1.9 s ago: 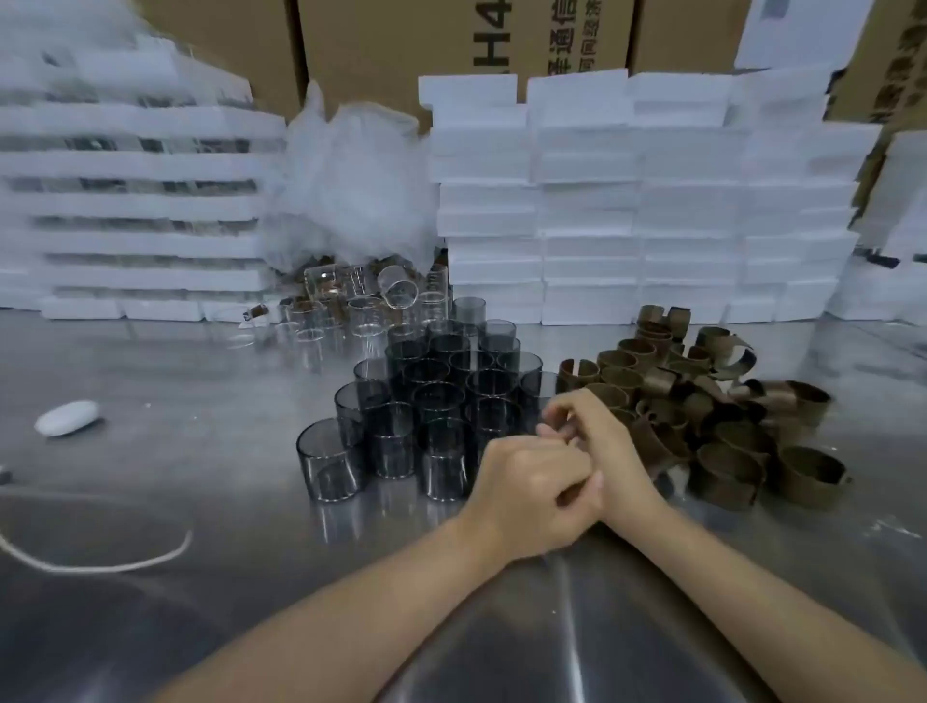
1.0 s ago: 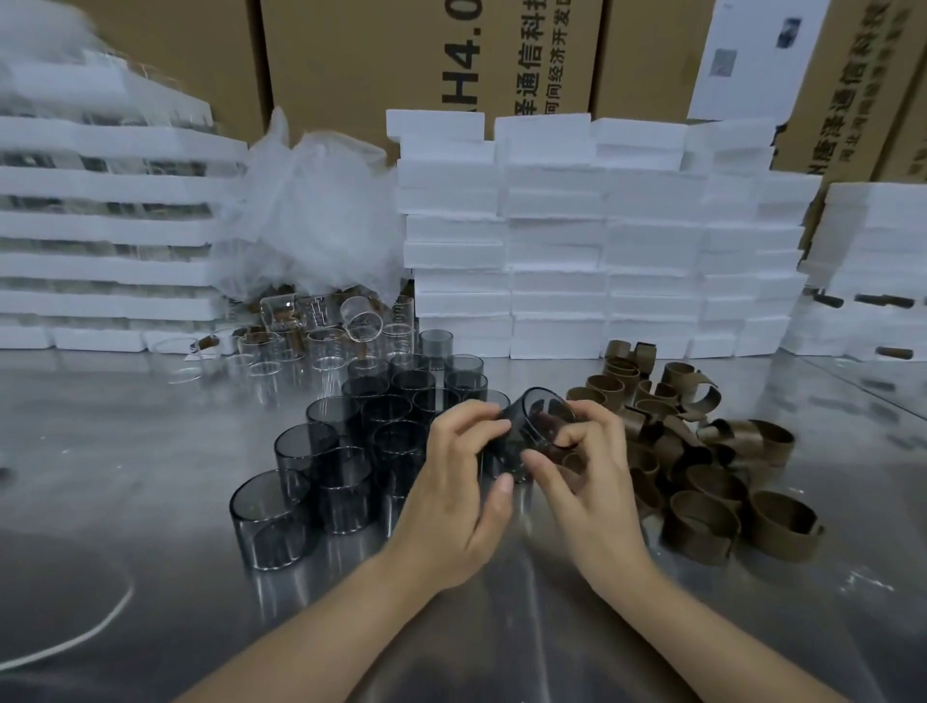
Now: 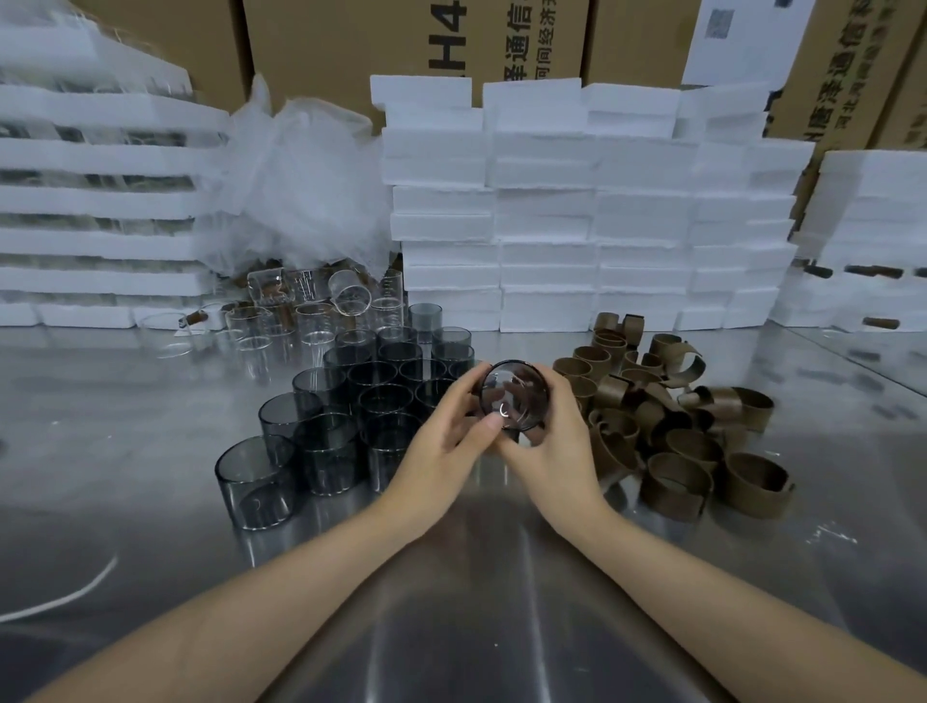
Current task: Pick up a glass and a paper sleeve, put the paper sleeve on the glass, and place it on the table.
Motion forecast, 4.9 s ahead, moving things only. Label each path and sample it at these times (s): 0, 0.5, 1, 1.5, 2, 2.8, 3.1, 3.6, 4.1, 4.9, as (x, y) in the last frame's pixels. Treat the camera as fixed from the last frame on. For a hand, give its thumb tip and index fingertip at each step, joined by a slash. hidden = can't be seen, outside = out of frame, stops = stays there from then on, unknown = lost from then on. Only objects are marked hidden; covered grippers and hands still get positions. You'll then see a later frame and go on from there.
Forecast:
smoky grey glass cup: (513, 396) (516, 399) (504, 422) (489, 441) (516, 408) (516, 428) (511, 425) (495, 425) (490, 425) (506, 432)
left hand: (500, 412)/(493, 361) (494, 393)/(503, 370) (481, 386)/(504, 379) (530, 444)/(498, 392) (537, 442)/(507, 378) (546, 454)/(522, 363) (530, 425)/(527, 389) (521, 410)/(517, 393) (505, 399)/(512, 392) (501, 398)/(521, 388)
right hand: (484, 424)/(520, 366) (478, 435)/(527, 375) (484, 450)/(511, 381) (479, 460)/(488, 397) (489, 441)/(519, 396) (529, 380)/(475, 401) (520, 388)/(472, 416) (510, 392)/(470, 439) (510, 390)/(471, 439) (514, 388)/(469, 432)

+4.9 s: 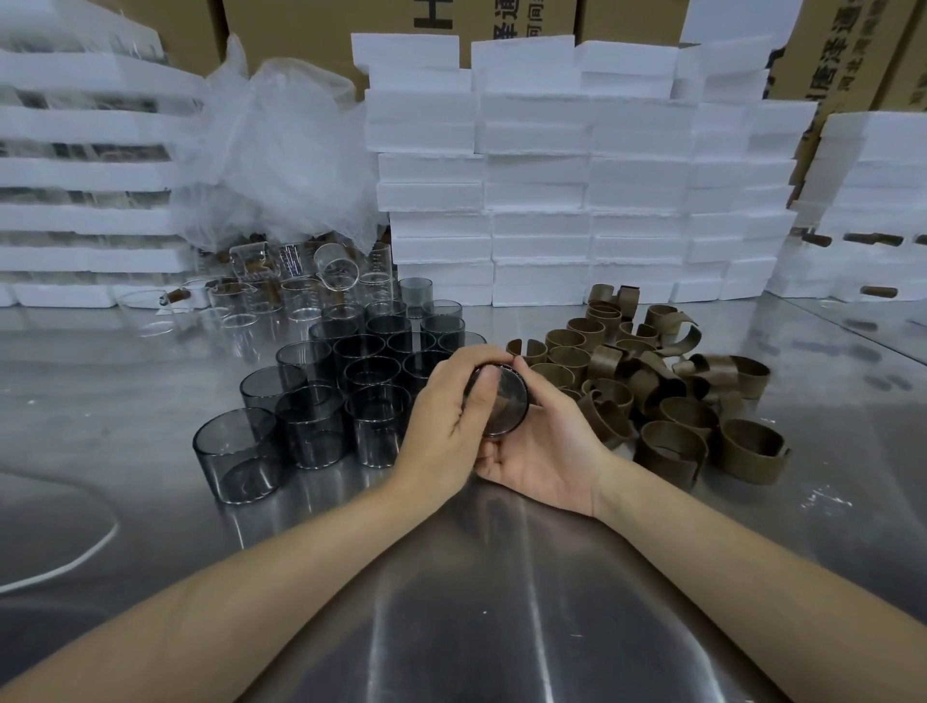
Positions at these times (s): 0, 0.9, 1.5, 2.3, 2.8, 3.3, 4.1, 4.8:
smoky grey glass cup: (495, 400) (495, 390) (471, 379) (484, 395) (502, 417) (494, 402) (490, 385) (509, 381)
brown paper sleeve: hidden hidden hidden hidden hidden (542, 330) (537, 358) (514, 381)
left hand: (489, 365)/(511, 355) (519, 392)/(482, 318) (503, 377)/(484, 351) (512, 399)/(479, 359) (478, 357)/(516, 387) (517, 408)/(494, 370) (498, 385)/(477, 332) (534, 417)/(500, 346)
right hand: (503, 354)/(457, 401) (470, 427)/(504, 399) (491, 425)/(502, 322) (535, 412)/(523, 399) (532, 383)/(540, 381) (535, 339)/(540, 368) (503, 356)/(543, 310) (541, 359)/(528, 339)

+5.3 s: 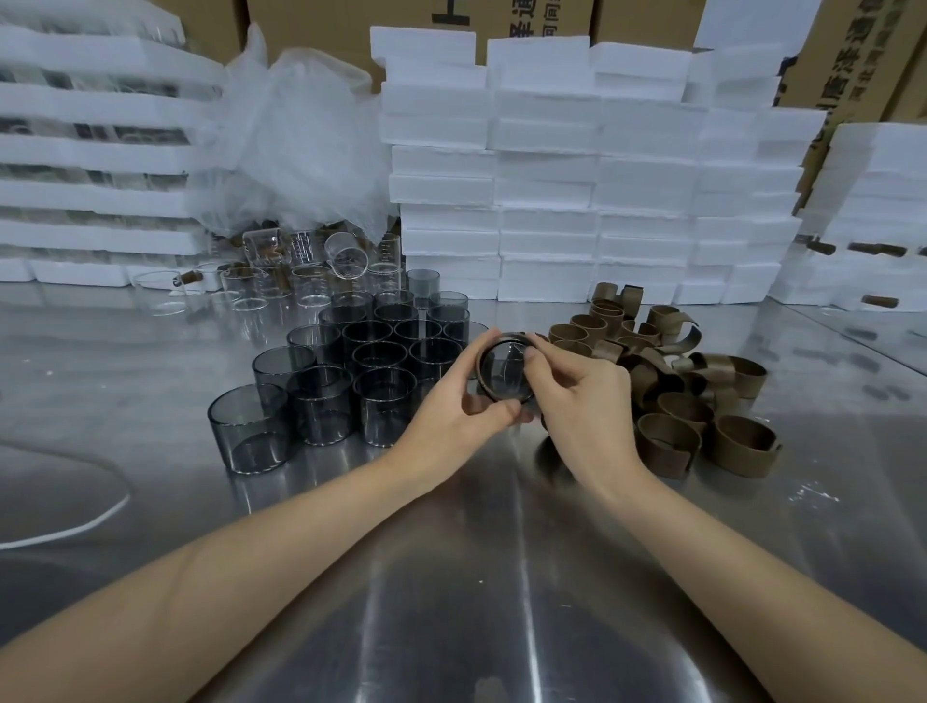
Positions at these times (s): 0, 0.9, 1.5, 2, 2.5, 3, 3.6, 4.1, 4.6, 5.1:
smoky grey glass cup: (508, 370) (503, 378) (503, 364) (501, 364) (508, 356) (504, 359) (504, 359) (499, 352) (501, 350) (556, 277)
brown paper sleeve: (508, 371) (504, 378) (503, 366) (501, 374) (508, 361) (504, 360) (504, 358) (499, 353) (500, 351) (549, 284)
left hand: (521, 404)/(503, 337) (488, 405)/(510, 344) (485, 358)/(493, 329) (471, 333)/(520, 357) (497, 337)/(513, 354) (511, 402)/(485, 325) (506, 399)/(472, 319) (493, 387)/(461, 313) (494, 390)/(470, 322) (508, 410)/(516, 356)
right hand: (534, 348)/(524, 329) (533, 366)/(511, 336) (528, 334)/(515, 346) (538, 335)/(499, 341) (546, 330)/(509, 328) (537, 360)/(518, 330) (537, 388)/(526, 313) (533, 385)/(529, 309) (519, 381)/(522, 322) (538, 291)/(566, 280)

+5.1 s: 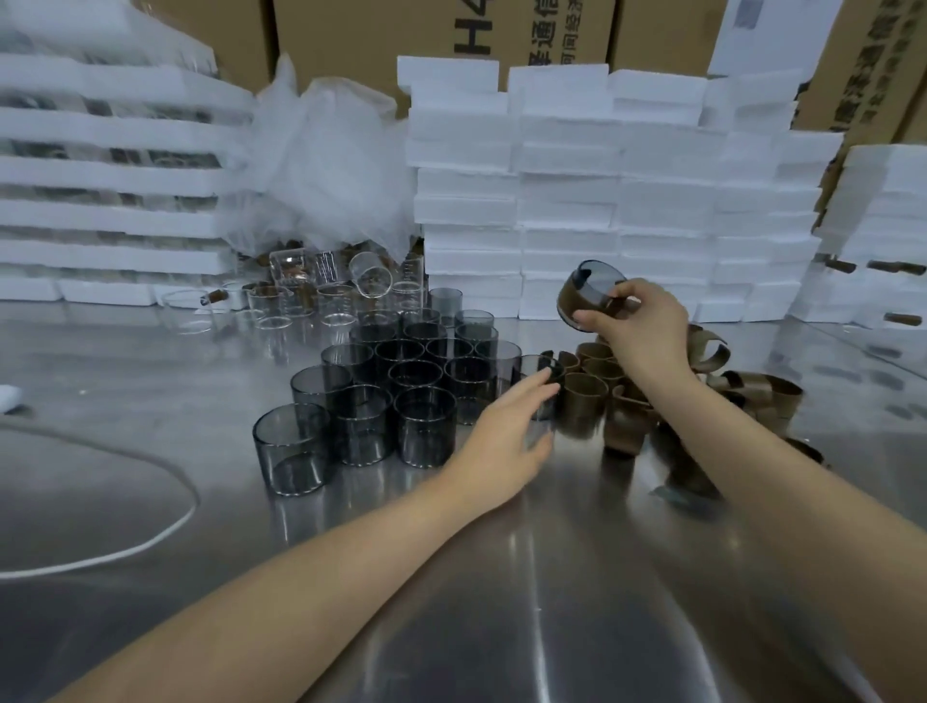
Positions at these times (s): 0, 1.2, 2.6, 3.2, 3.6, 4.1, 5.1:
smoky grey glass cup: (591, 296) (523, 335) (540, 342) stops
brown paper sleeve: (585, 303) (520, 342) (544, 351) stops
smoky grey glass cup: (537, 377) (537, 377) (539, 376) (557, 389) (554, 390) (555, 402) (556, 401)
left hand: (548, 430)/(554, 375) (544, 428)/(566, 396) (538, 395)/(525, 344) (531, 385)/(550, 353) (530, 381)/(548, 366) (542, 378)/(541, 382) (583, 436)/(535, 369)
right hand: (574, 310)/(602, 299) (527, 334)/(532, 331) (531, 412)/(562, 341) (522, 430)/(541, 366) (532, 435)/(539, 368) (543, 448)/(532, 373) (527, 435)/(529, 377)

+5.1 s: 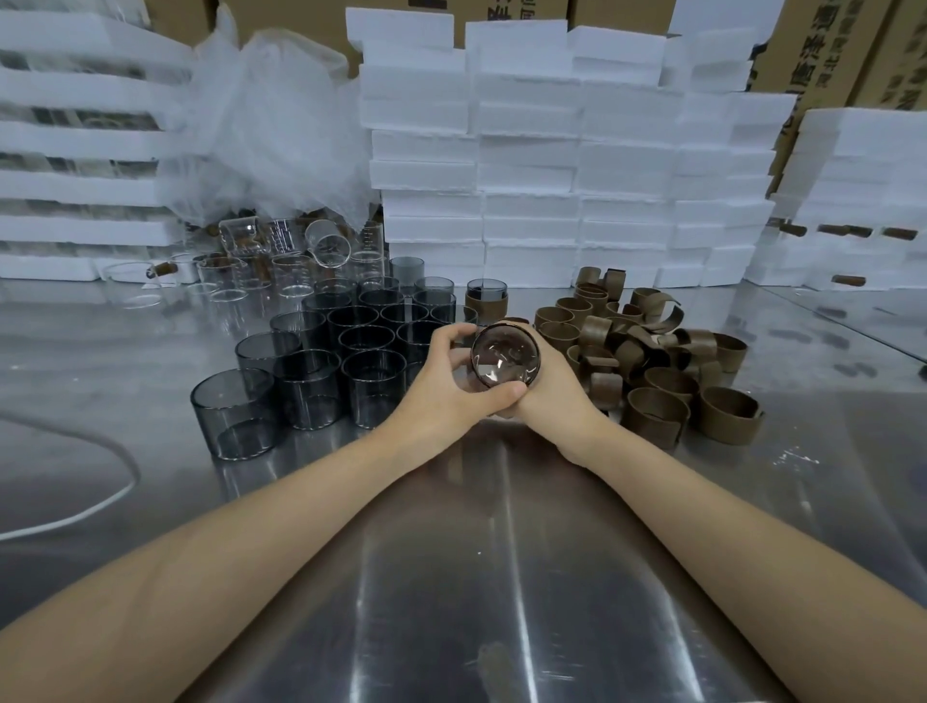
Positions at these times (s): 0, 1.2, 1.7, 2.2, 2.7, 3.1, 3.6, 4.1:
smoky grey glass cup: (504, 358) (503, 344) (494, 354) (497, 357) (486, 357) (481, 362) (482, 368) (512, 331)
left hand: (527, 389)/(485, 328) (527, 380)/(496, 319) (522, 373)/(504, 310) (504, 338)/(511, 320) (524, 361)/(501, 299) (517, 355)/(504, 328) (464, 320)/(501, 333) (485, 340)/(504, 299)
right hand: (478, 393)/(479, 336) (531, 299)/(463, 333) (516, 312)/(454, 356) (506, 327)/(454, 368) (506, 326)/(452, 371) (497, 326)/(449, 371) (501, 329)/(447, 389) (482, 355)/(495, 340)

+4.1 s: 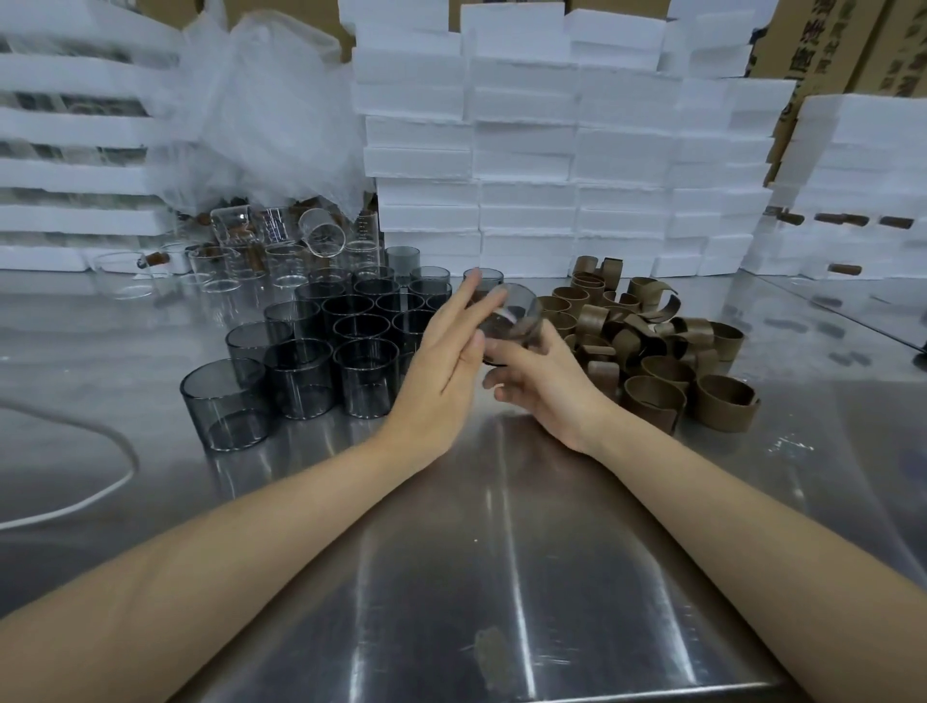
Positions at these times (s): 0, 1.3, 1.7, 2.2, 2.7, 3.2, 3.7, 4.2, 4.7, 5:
smoky grey glass cup: (508, 319) (456, 338) (493, 351) (472, 350) (463, 356) (471, 352) (491, 360) (496, 343) (514, 335) (504, 341)
left hand: (481, 328)/(500, 286) (485, 317)/(469, 327) (498, 332)/(484, 332) (494, 342)/(473, 336) (489, 329)/(495, 334) (507, 370)/(469, 317) (491, 344)/(457, 303) (517, 365)/(458, 295) (492, 372)/(525, 310) (513, 372)/(520, 306)
right hand: (479, 344)/(491, 329) (473, 396)/(476, 290) (475, 401)/(471, 345) (464, 388)/(479, 309) (459, 400)/(463, 326) (460, 394)/(464, 306) (484, 385)/(501, 291) (524, 369)/(509, 373) (489, 364)/(522, 333) (486, 372)/(507, 347)

